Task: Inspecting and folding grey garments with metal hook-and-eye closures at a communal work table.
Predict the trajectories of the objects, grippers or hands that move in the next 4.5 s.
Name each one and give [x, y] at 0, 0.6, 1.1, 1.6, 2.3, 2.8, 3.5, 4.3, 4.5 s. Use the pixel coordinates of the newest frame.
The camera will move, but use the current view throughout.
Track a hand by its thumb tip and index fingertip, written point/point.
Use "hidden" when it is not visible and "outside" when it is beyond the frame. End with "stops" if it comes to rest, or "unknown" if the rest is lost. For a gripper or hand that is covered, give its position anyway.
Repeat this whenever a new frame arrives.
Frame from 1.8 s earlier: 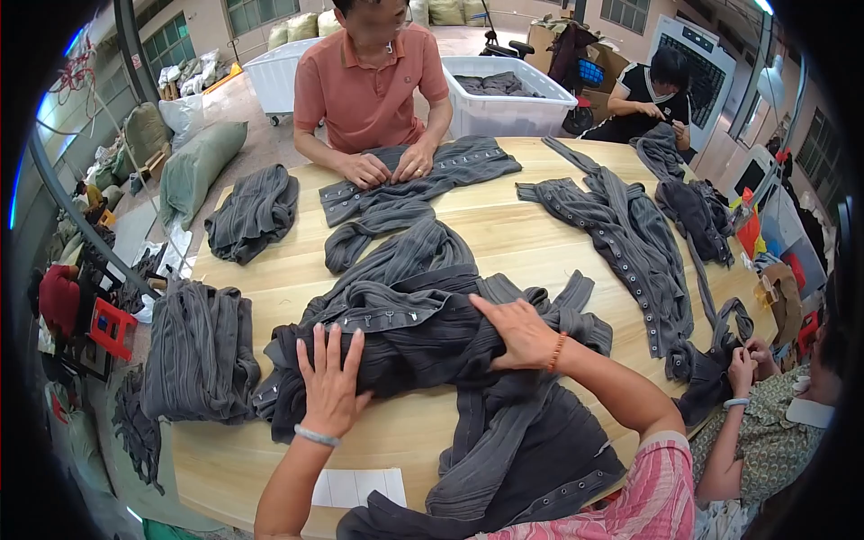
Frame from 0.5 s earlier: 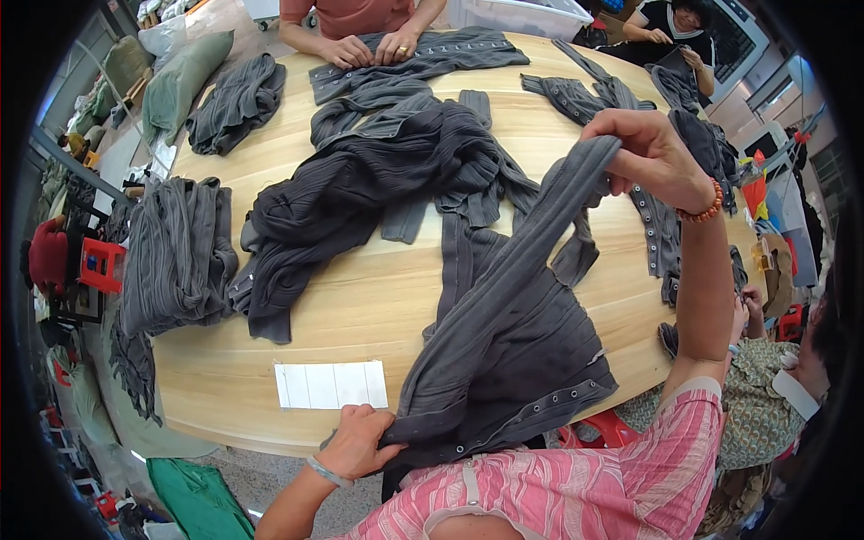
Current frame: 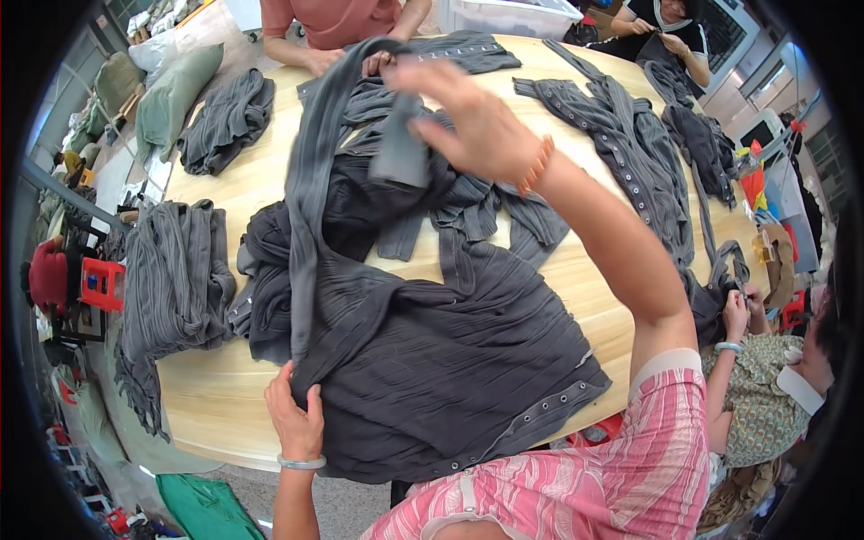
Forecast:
grey ribbed hook-and-eye top: [432, 364] [445, 370] [435, 385] [390, 386] [396, 412] [432, 359] [442, 372] [460, 356] [456, 362]
left hand: [311, 391]/[289, 365] [301, 385]/[290, 375] [430, 462]/[405, 415] [460, 407]/[442, 361] [473, 356]/[455, 268] [368, 471]/[363, 447] [333, 393]/[322, 368] [302, 411]/[304, 404] [305, 414]/[306, 405]
right hand: [420, 119]/[396, 81] [543, 291]/[550, 275] [560, 403]/[557, 340] [516, 317]/[509, 289] outside [474, 453]/[471, 433] [562, 352]/[565, 323] [623, 304]/[628, 301] [611, 345]/[607, 341]

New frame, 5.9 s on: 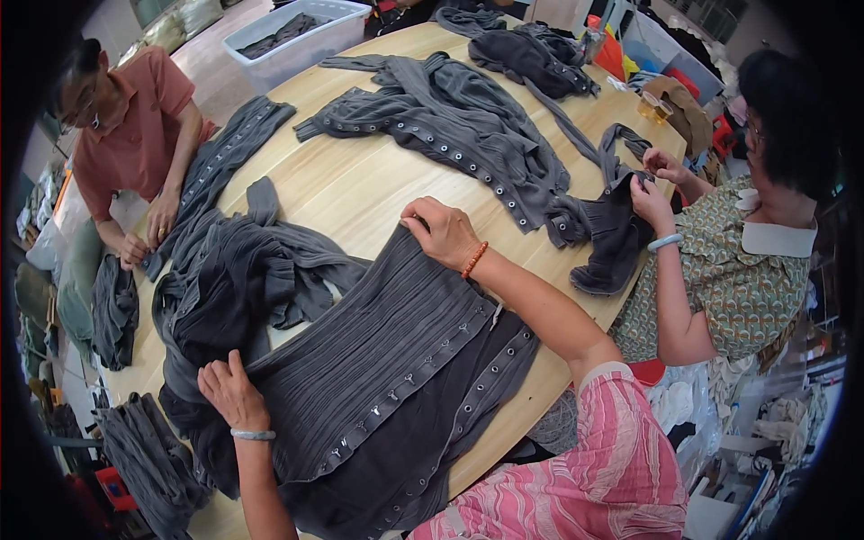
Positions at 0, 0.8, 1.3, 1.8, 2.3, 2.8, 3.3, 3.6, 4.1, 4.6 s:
grey ribbed hook-and-eye top: [385, 385] [385, 389] [389, 391] [400, 379] [377, 395] [384, 399] [369, 410] [380, 406] [393, 396] [386, 391]
left hand: [236, 372]/[231, 350] [280, 358]/[276, 354] [293, 358]/[286, 351] [294, 374]/[278, 353] [338, 468]/[330, 451] [321, 488]/[310, 470] [348, 523]/[327, 521] [337, 423]/[291, 388] [313, 426]/[285, 400] [364, 528]/[350, 516]
right hand: [406, 220]/[411, 217] [437, 272]/[445, 264] [405, 259]/[419, 251] [421, 242]/[412, 231] [420, 285]/[412, 280] [470, 306]/[471, 298] [408, 286]/[397, 259] [433, 274]/[422, 242] [465, 265]/[459, 250] [536, 375]/[538, 368]

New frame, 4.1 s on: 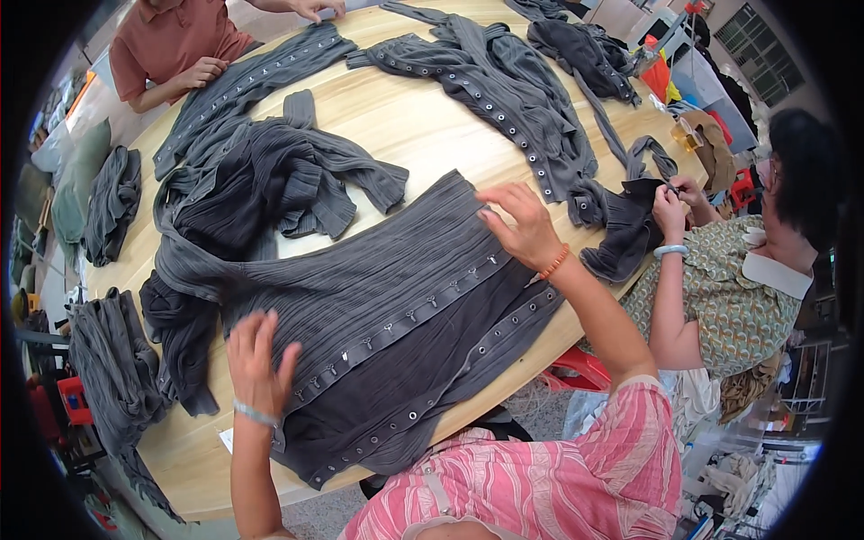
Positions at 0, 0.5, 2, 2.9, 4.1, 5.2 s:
grey ribbed hook-and-eye top: [385, 331] [376, 327] [349, 356] [345, 353] [331, 361] [334, 350]
left hand: [294, 349]/[272, 315] [321, 472]/[311, 456] [333, 463]/[305, 446] [208, 403]/[199, 400] [250, 421]/[231, 406] [283, 418]/[276, 410]
right hand: [486, 215]/[484, 199] [529, 342]/[533, 334] [418, 357]/[412, 344] [254, 374]/[232, 358] [363, 485]/[340, 469] [414, 495]/[401, 493]

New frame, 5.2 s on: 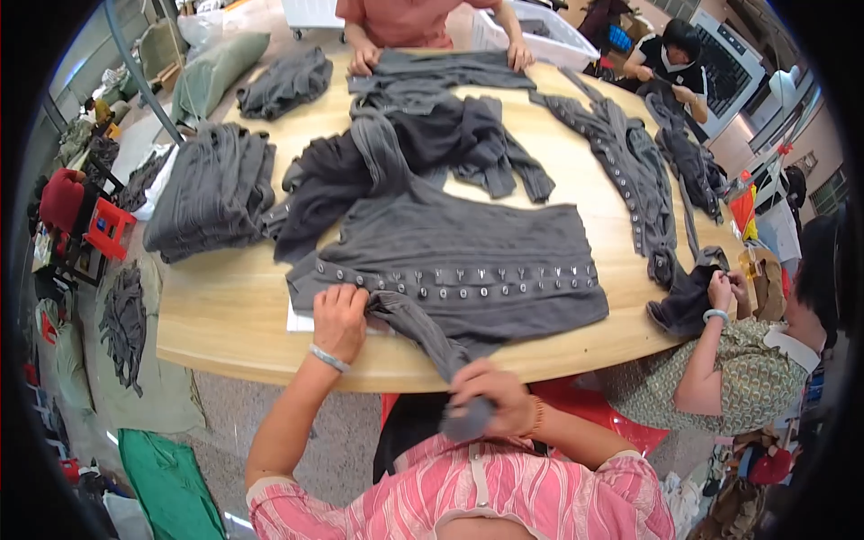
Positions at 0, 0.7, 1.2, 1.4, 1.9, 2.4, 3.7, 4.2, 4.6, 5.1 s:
grey ribbed hook-and-eye top: [452, 270] [494, 281] [482, 276] [486, 277] [494, 277] [495, 274] [535, 268] [535, 274] [493, 280] [493, 280]
left hand: [361, 310]/[364, 298] [329, 331]/[339, 311] [330, 329]/[340, 309] [372, 300]/[379, 285] [379, 305]/[392, 286] [370, 292]/[379, 272] [470, 362]/[483, 323] [461, 352]/[464, 302] [418, 344]/[403, 292] [365, 315]/[359, 276]
right hand: [458, 415]/[458, 398] [683, 429]/[677, 411] [561, 383]/[560, 377] [588, 284]/[591, 283] [582, 295]/[588, 287] [583, 269]/[589, 261] [539, 273]/[543, 249] [544, 274]/[549, 246] [559, 274]/[566, 250] [596, 290]/[608, 267]

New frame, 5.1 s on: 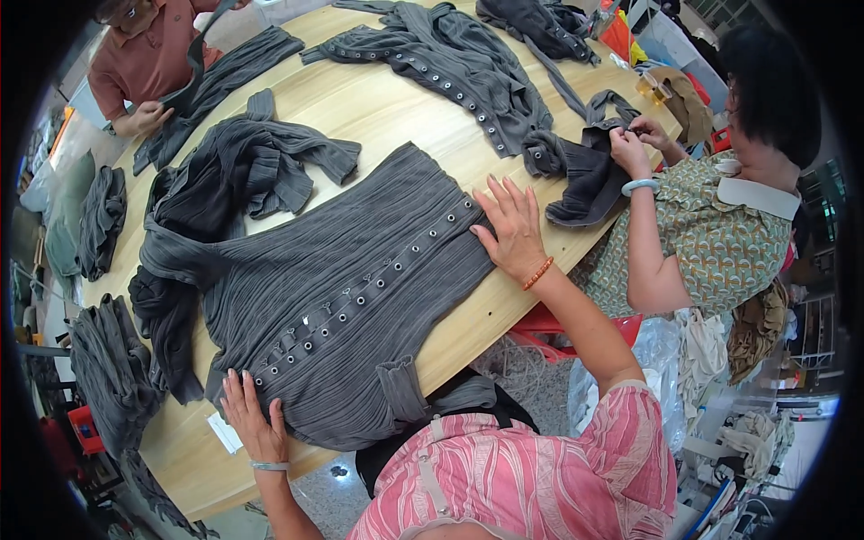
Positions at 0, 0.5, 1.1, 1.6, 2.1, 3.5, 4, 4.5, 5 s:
grey ribbed hook-and-eye top: [351, 297] [342, 302] [350, 291] [336, 305] [336, 296] [340, 290] [299, 270] [331, 292] [339, 283]
left hand: [272, 399]/[243, 372] [247, 404]/[240, 398] [237, 393]/[231, 390] [274, 386]/[258, 365] [298, 378]/[265, 362] [329, 325]/[307, 299] [168, 370]/[161, 340] [211, 384]/[213, 359] [246, 408]/[221, 361]
right hand: [478, 225]/[476, 194] [470, 214]/[477, 202] [490, 207]/[478, 192] [478, 207]/[468, 200] [469, 170]/[461, 172] [450, 117]/[440, 126] [400, 89]/[392, 96] [456, 178]/[447, 182] [422, 165]/[421, 154]

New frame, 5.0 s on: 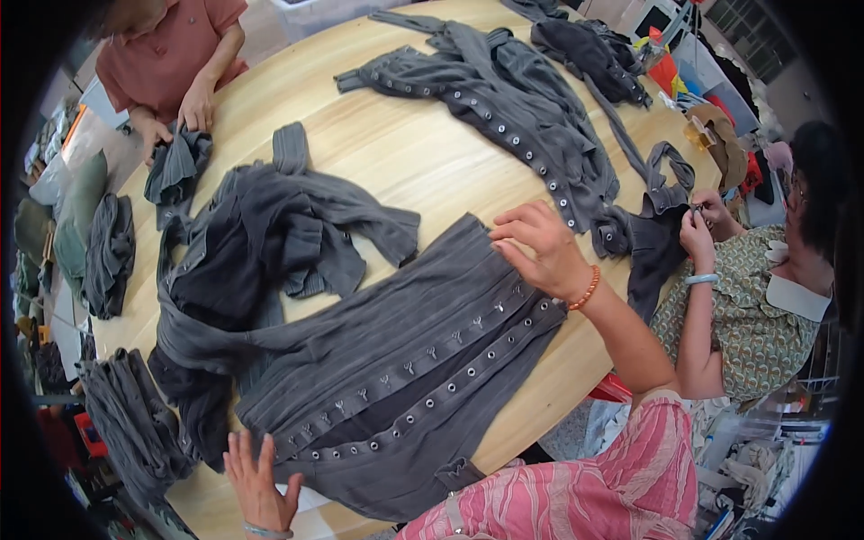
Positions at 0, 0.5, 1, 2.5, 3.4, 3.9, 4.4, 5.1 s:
grey ribbed hook-and-eye top: [405, 378] [397, 367] [392, 358] [383, 401] [380, 401] [375, 415] [382, 370] [373, 378]
left hand: [296, 479]/[269, 437] [429, 397]/[429, 364] [462, 383]/[462, 373] [295, 450]/[268, 428] [292, 471]/[285, 464] [275, 474]/[255, 455] [320, 465]/[301, 442] [310, 332]/[287, 291]
right hand: [501, 254]/[501, 241] [468, 231]/[462, 224] [478, 225]/[475, 215] [308, 411]/[296, 398] [315, 440]/[333, 423] [237, 403]/[229, 400] [348, 408]/[325, 389] [400, 270]/[391, 226]

